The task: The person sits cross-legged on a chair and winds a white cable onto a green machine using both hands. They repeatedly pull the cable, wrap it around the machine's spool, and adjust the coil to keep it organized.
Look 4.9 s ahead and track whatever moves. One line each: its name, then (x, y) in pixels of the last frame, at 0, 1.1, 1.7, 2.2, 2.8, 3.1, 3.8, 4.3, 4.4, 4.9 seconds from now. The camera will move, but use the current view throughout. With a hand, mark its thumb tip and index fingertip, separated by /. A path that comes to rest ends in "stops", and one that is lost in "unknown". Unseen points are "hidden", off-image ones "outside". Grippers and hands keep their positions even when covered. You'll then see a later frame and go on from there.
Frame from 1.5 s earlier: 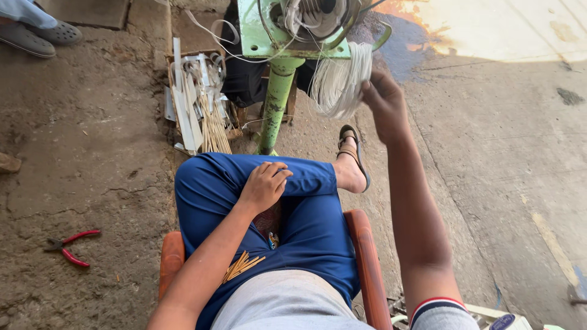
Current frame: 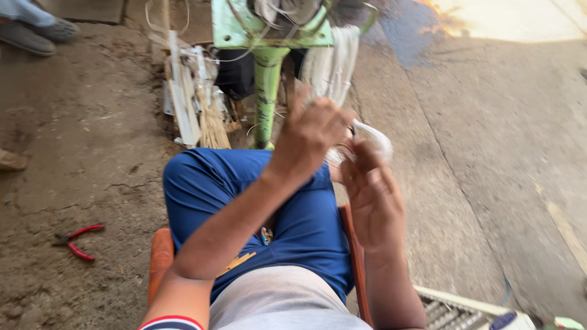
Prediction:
small white cable coil: (365, 145) (311, 142) (363, 147) (335, 157) (313, 150) (289, 141) (285, 126) (283, 117) (282, 116) (289, 117)
left hand: (340, 128)/(352, 115) (350, 161)/(356, 144) (303, 161)/(297, 148) (267, 120)/(295, 111) (265, 130)/(286, 134) (251, 116)/(277, 128) (263, 101)/(285, 123) (255, 87)/(284, 111) (260, 90)/(282, 109) (277, 102)/(296, 90)
right hand: (376, 173)/(370, 149) (363, 163)/(346, 163) (414, 179)/(400, 177) (383, 184)/(374, 186) (358, 173)/(344, 171) (347, 163)/(357, 137) (300, 107)/(290, 82) (284, 86)/(276, 58) (289, 91)/(282, 62) (308, 91)/(296, 77)

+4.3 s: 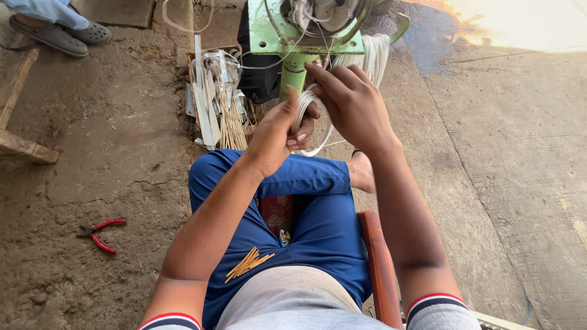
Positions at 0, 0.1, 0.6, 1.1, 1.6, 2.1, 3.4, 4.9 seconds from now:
small white cable coil: (314, 120) (314, 119) (320, 120) (325, 117) (317, 115) (317, 117) (343, 108) (336, 117)
left hand: (289, 91)/(314, 114) (293, 94)/(313, 112) (311, 105)/(327, 94) (307, 100)/(328, 66) (307, 98)/(327, 80) (312, 102)/(329, 86) (322, 97)/(339, 100) (333, 119)/(344, 112)
right hand: (316, 90)/(309, 63) (322, 95)/(317, 66) (339, 94)/(328, 81) (308, 164)/(359, 89) (324, 151)/(336, 109) (325, 146)/(336, 110) (347, 169)/(349, 167) (349, 170)/(352, 168)

